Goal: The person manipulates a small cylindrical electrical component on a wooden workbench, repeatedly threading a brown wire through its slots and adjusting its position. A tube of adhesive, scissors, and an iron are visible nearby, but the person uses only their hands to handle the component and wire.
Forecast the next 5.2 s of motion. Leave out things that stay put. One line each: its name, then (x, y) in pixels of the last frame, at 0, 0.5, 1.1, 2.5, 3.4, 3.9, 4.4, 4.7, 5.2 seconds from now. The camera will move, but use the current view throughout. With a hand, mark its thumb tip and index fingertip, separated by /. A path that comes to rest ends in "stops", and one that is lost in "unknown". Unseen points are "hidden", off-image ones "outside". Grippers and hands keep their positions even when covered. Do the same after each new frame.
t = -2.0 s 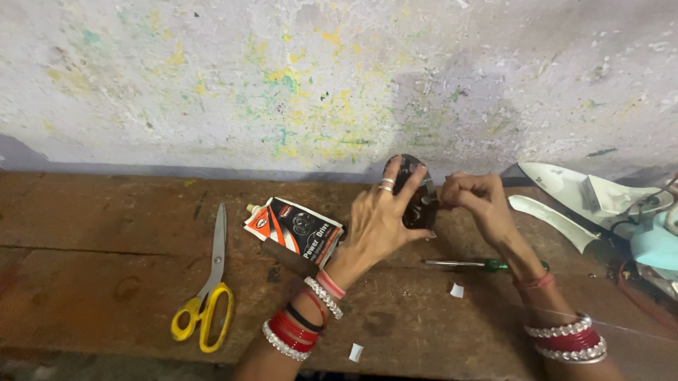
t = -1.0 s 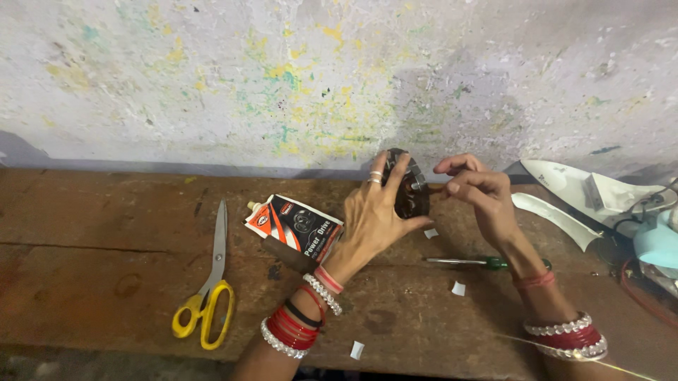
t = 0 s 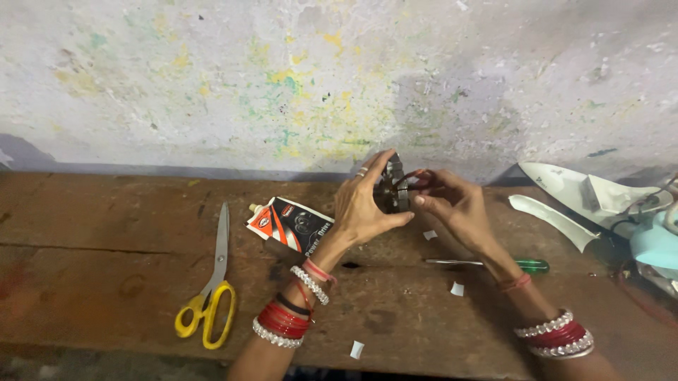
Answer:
round slotted metal motor stator: (393, 188) (405, 201) (412, 198) (422, 203) (423, 199) (409, 193) (410, 197) stops
brown copper wire coil: (420, 179) (428, 170) (439, 171) (416, 170) (438, 159) (393, 153) (399, 158) (390, 160) (403, 156)
left hand: (410, 216)/(391, 148) (407, 213)/(398, 159) (438, 222)/(405, 166) (418, 198)/(415, 183) (415, 192)/(414, 175) (396, 185)/(395, 167) (408, 189)/(400, 175) (414, 181)/(406, 164) (405, 170)/(406, 159)
right hand: (417, 201)/(416, 177) (434, 184)/(429, 185) (458, 184)/(470, 170) (447, 181)/(438, 162) (450, 173)/(446, 172) (433, 185)/(436, 163) (414, 200)/(420, 159) (403, 219)/(417, 163) (411, 216)/(422, 164)

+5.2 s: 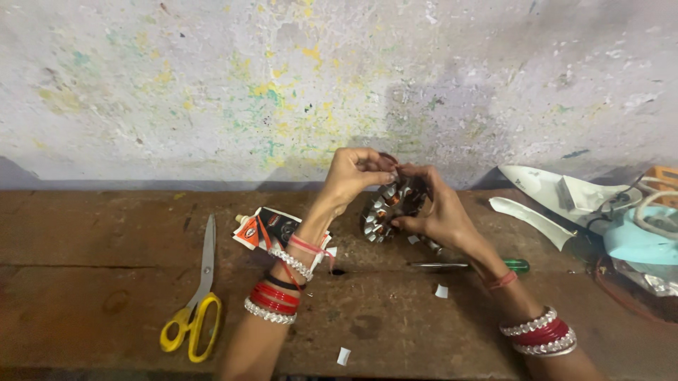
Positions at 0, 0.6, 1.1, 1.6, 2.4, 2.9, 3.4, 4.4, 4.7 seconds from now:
brown copper wire coil: (388, 165) (382, 171) (391, 175) (393, 180) (396, 185) (390, 176) (382, 169) (381, 181) (388, 182)
left hand: (390, 178)/(391, 167) (376, 163)/(376, 140) (398, 189)/(419, 167) (392, 184)/(396, 174) (390, 185)/(398, 177) (400, 194)/(403, 189) (392, 178)/(396, 173) (381, 178)/(382, 177) (377, 183)/(384, 179)
right hand: (396, 222)/(405, 172) (400, 224)/(402, 176) (400, 224)/(403, 178) (399, 223)/(401, 178) (400, 224)/(401, 178) (401, 224)/(403, 181) (403, 224)/(403, 177) (408, 225)/(403, 175) (417, 220)/(411, 169)

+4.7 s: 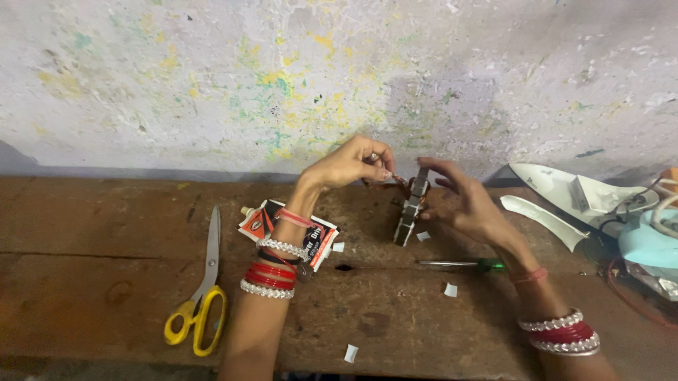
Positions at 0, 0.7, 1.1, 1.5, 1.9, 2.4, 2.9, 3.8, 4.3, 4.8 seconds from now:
round slotted metal motor stator: (412, 205) (418, 205) (421, 208) (419, 204) (416, 201) (418, 207) (433, 208) (417, 212) (412, 202) (406, 198)
brown copper wire coil: (395, 178) (400, 180) (402, 181) (380, 194) (388, 186) (409, 217) (416, 223) (428, 235) (443, 222) (445, 194)
left hand: (384, 178)/(391, 174) (410, 184)/(412, 178) (414, 187)/(415, 183) (401, 192)/(408, 187) (388, 210)/(397, 180) (382, 235)/(391, 227) (427, 234)/(438, 209) (419, 203)/(420, 182) (416, 190)/(417, 182) (404, 176)/(396, 188)
right hand: (425, 217)/(420, 164) (441, 212)/(436, 196) (440, 214)/(438, 205) (435, 210)/(433, 197) (436, 206)/(431, 191) (450, 206)/(433, 189) (435, 218)/(433, 195) (460, 178)/(448, 172) (445, 197)/(435, 175) (443, 194)/(440, 175)

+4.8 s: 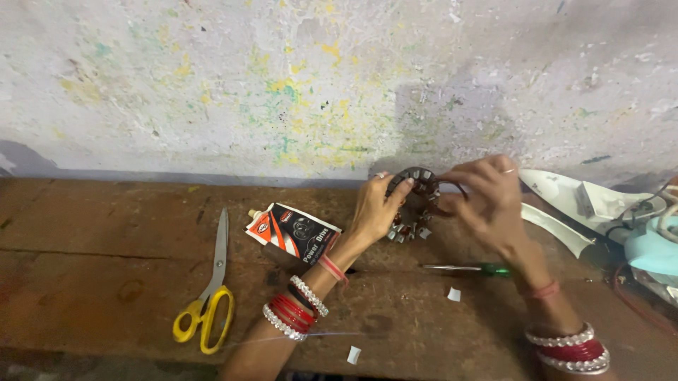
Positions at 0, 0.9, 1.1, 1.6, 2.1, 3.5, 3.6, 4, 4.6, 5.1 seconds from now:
brown copper wire coil: (451, 197) (449, 195) (446, 193) (418, 200) (409, 205) (410, 207) (412, 208) (413, 198) (407, 202) (401, 207)
left hand: (410, 180)/(402, 191) (414, 192)/(405, 178) (409, 200)/(402, 181) (401, 197)/(407, 161) (401, 194)/(403, 190) (400, 200)/(405, 195) (400, 204)/(408, 196) (391, 209)/(408, 198) (398, 198)/(406, 183) (403, 195)/(403, 185)
right hand: (449, 197)/(446, 178) (435, 216)/(438, 204) (446, 221)/(442, 210) (426, 218)/(421, 210) (408, 230)/(406, 219) (422, 217)/(423, 211) (420, 217)/(426, 202) (429, 201)/(425, 187) (431, 198)/(426, 187) (433, 204)/(423, 194)

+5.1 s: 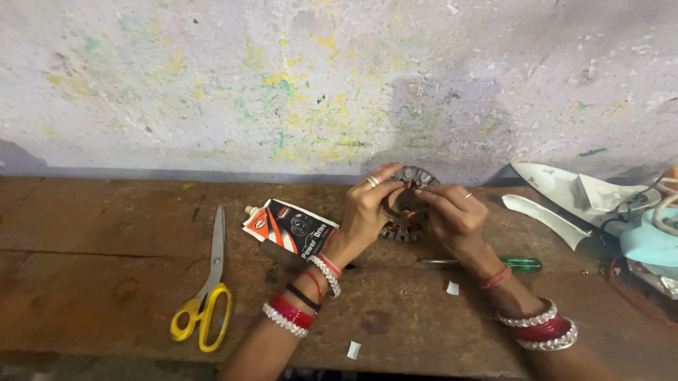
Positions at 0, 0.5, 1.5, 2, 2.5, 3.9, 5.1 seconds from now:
brown copper wire coil: (399, 202) (398, 202) (404, 196) (406, 190) (402, 181) (402, 176) (404, 173)
left hand: (401, 190)/(401, 180) (404, 192)/(405, 184) (406, 190)/(402, 186) (408, 190)/(394, 190) (402, 179)/(399, 188) (406, 166)/(403, 167) (407, 168)/(406, 168)
right hand: (430, 198)/(421, 189) (424, 199)/(430, 176) (417, 197)/(433, 161) (416, 199)/(421, 185) (417, 202)/(431, 181) (414, 202)/(431, 182) (406, 213)/(418, 187)

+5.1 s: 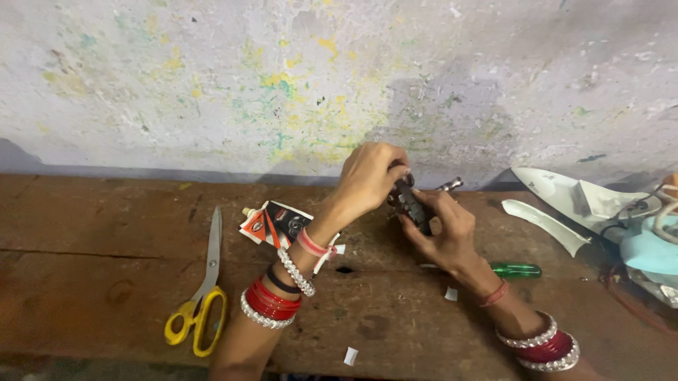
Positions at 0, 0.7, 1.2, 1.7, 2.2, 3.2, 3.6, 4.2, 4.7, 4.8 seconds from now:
round slotted metal motor stator: (411, 206) (407, 210) (399, 211) (414, 198) (420, 202) (421, 202) (425, 203) (425, 203) (422, 199) (423, 197)
brown copper wire coil: (404, 176) (390, 182) (387, 172) (373, 180) (399, 173) (419, 195) (461, 189) (459, 185) (458, 177) (458, 174)
left hand: (407, 170)/(406, 171) (390, 187)/(386, 181) (391, 166)/(388, 163) (371, 157)/(371, 163) (406, 180)/(419, 151) (414, 201)/(424, 170) (439, 208)/(427, 166) (445, 218)/(439, 161) (446, 233)/(425, 153) (445, 229)/(425, 152)
right hand: (405, 216)/(417, 190) (401, 219)/(409, 192) (398, 227)/(405, 202) (432, 203)/(436, 175) (441, 208)/(440, 184) (452, 189)/(436, 175) (511, 182)/(461, 159) (474, 171)/(463, 172) (477, 161)/(476, 154) (478, 174)/(498, 147)

